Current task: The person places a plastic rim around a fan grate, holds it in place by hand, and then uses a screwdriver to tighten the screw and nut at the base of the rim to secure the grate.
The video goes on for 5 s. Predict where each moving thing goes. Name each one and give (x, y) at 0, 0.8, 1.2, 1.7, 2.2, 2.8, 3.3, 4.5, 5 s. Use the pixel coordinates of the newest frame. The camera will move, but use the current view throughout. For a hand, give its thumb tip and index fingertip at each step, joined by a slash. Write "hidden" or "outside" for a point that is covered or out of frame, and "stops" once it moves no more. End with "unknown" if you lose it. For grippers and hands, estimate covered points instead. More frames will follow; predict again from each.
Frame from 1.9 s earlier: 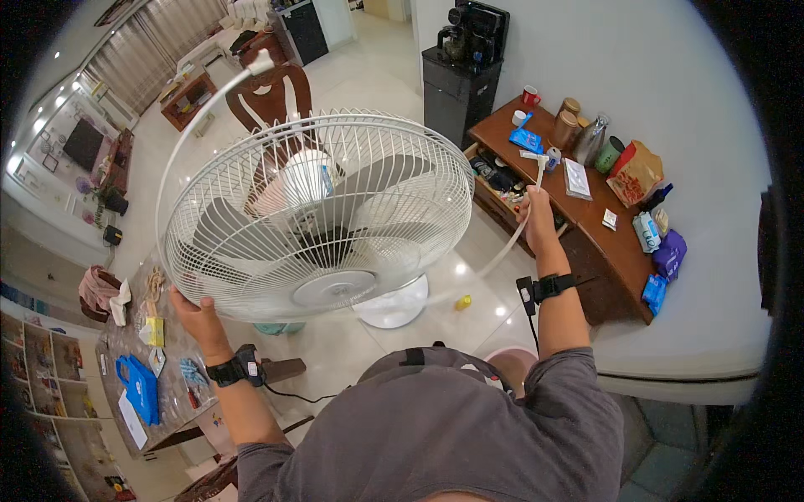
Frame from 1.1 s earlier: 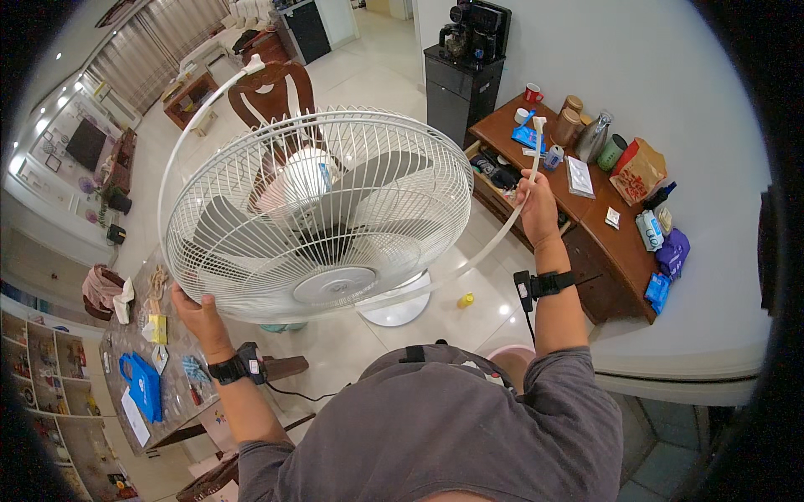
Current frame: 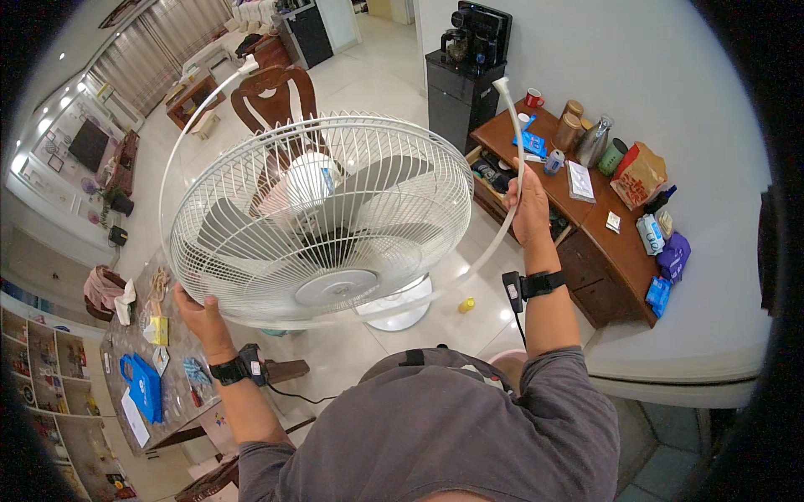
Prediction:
white plastic fan rim: (421, 301) (405, 293) (398, 296) (165, 214) (166, 209) (164, 211) (165, 203) (167, 193) (165, 194)
right hand: (524, 171)/(512, 161) (495, 171)/(489, 158) (499, 168)/(486, 158) (489, 164)/(475, 159) (501, 166)/(484, 157) (505, 173)/(489, 162) (486, 176)/(473, 165) (480, 190)/(466, 171) (466, 214)/(466, 168)

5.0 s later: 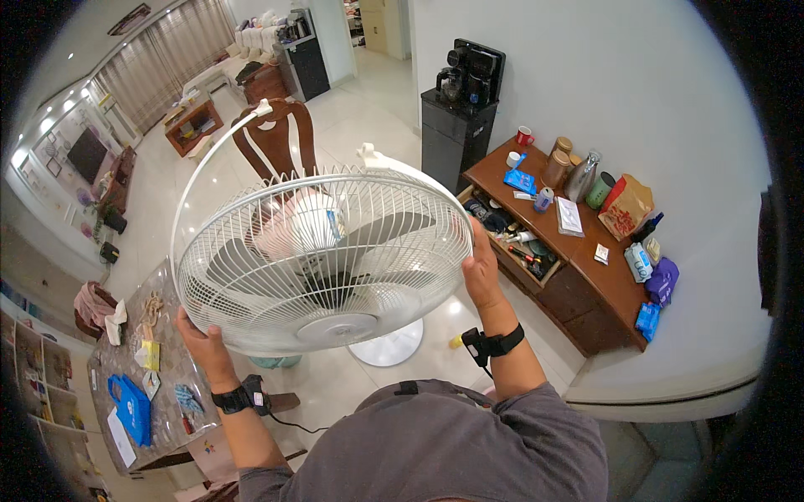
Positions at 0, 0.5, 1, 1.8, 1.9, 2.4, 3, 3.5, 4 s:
white plastic fan rim: (176, 226) (175, 225) (171, 234) (169, 243) (167, 246) (167, 251) (166, 259) (165, 267) (171, 280)
white wire front fan grate: (327, 274) (324, 274) (318, 277) (309, 278) (307, 278) (300, 281) (294, 282) (287, 287) (281, 291)
right hand: (466, 262)/(465, 216) (460, 265)/(461, 216) (436, 264)/(456, 204) (410, 259)/(436, 184) (404, 255)/(431, 179) (374, 253)/(385, 166) (373, 184)/(356, 164) (353, 269)/(338, 162) (351, 269)/(354, 154)

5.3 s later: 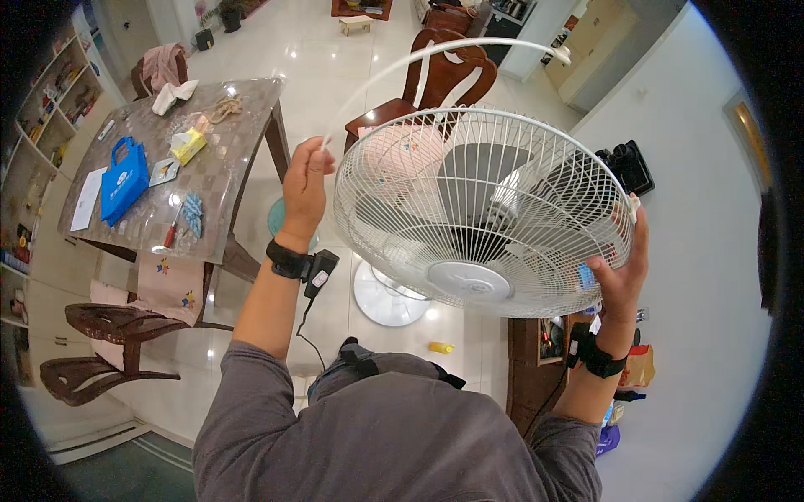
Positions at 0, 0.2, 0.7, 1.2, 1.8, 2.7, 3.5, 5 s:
white plastic fan rim: (342, 115) (317, 116) (304, 115) (287, 106) (301, 98) (348, 106) (293, 112) (240, 136)
white wire front fan grate: (481, 220) (480, 217) (481, 216) (481, 216) (474, 213) (487, 231) (495, 234) (486, 232)
left hand: (313, 152)/(323, 140) (307, 157)/(315, 147) (292, 132)/(310, 128) (280, 120)/(301, 117) (301, 111)/(326, 112) (317, 119)/(344, 121) (279, 119)/(307, 113) (248, 143)/(269, 135)
right hand: (588, 261)/(635, 199) (591, 261)/(635, 200) (590, 260)/(636, 201) (588, 264)/(636, 204) (591, 269)/(635, 210) (608, 274)/(648, 219) stops

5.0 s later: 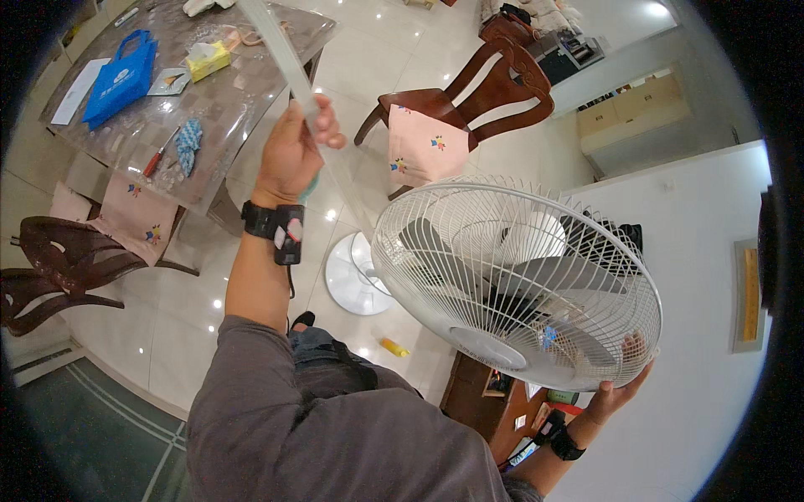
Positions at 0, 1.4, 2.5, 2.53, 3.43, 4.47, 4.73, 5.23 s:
white plastic fan rim: (299, 88) (408, 86) (393, 99) (391, 103) (367, 182) (392, 202) (397, 217) (428, 133)
white wire front fan grate: (510, 291) (521, 297) (519, 292) (519, 293) (514, 279) (527, 288) (529, 300) (524, 315)
left hand: (301, 99)/(332, 99) (369, 93)/(403, 100) (384, 127)/(392, 107) (385, 130)/(392, 109) (364, 149)/(369, 134) (366, 161)/(374, 163) (364, 162)/(374, 167) (354, 171)/(367, 175)
right hand: (605, 385)/(650, 348) (615, 382)/(656, 344) (615, 382)/(655, 344) (615, 382)/(655, 344) (610, 376)/(657, 340) (624, 357)/(643, 341) (621, 365)/(642, 343) (623, 380)/(642, 348)

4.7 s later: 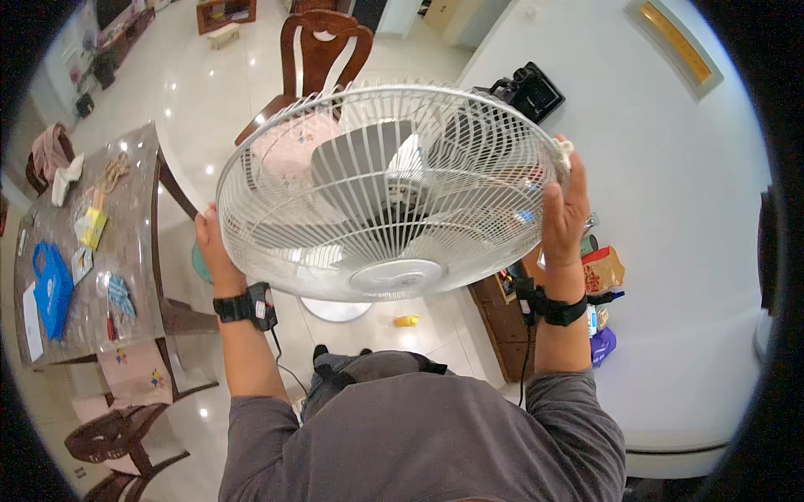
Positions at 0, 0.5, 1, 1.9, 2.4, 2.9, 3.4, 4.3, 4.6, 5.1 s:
white plastic fan rim: (220, 232) (174, 170) (172, 142) (174, 131) (177, 137) (174, 129) (148, 147) (158, 129) (159, 115) (166, 107)
white wire front fan grate: (392, 201) (396, 217) (400, 215) (405, 217) (412, 222) (410, 217) (411, 218) (413, 211) (414, 207) (416, 205)
left hand: (209, 210)/(223, 206) (206, 222)/(220, 216) (205, 220)/(220, 210) (204, 211)/(227, 203) (202, 223)/(227, 217) (198, 222)/(223, 217) (198, 233)/(227, 228) (193, 212)/(222, 212) (196, 204)/(223, 204) (197, 204)/(226, 201)
right hand: (547, 180)/(558, 142) (559, 192)/(561, 147) (551, 189)/(560, 149) (550, 200)/(557, 166) (554, 206)/(559, 168) (548, 200)/(557, 167) (551, 198)/(559, 165) (549, 198)/(555, 168) (556, 200)/(554, 168) (539, 229)/(555, 165)

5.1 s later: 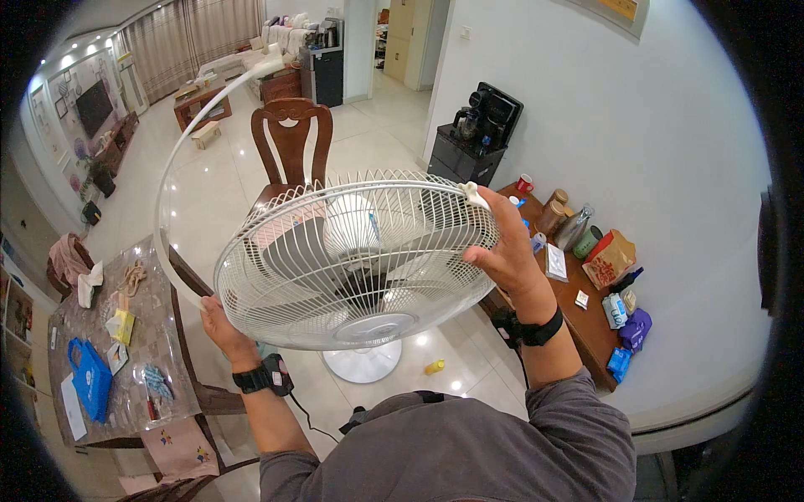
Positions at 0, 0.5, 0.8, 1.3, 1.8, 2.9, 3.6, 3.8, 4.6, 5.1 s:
white plastic fan rim: (158, 238) (159, 241) (165, 243) (166, 242) (168, 240) (172, 245) (186, 277) (178, 295) (176, 292) (187, 274)
white wire front fan grate: (361, 269) (359, 268) (357, 266) (355, 266) (358, 268) (351, 268) (345, 273) (353, 272) (351, 265) (349, 265)
left hand: (203, 300)/(225, 295) (203, 299)/(224, 299) (204, 296)/(223, 304) (204, 299)/(222, 297) (206, 290)/(222, 287) (208, 292)/(225, 292) (206, 291)/(221, 294) (197, 298)/(215, 306) (193, 285)/(212, 298) (208, 271)/(224, 283)
right hand: (463, 257)/(475, 189) (451, 265)/(471, 187) (448, 261)/(471, 184) (447, 260)/(474, 175) (459, 266)/(481, 190) (444, 266)/(467, 186) (465, 248)/(475, 182) stops

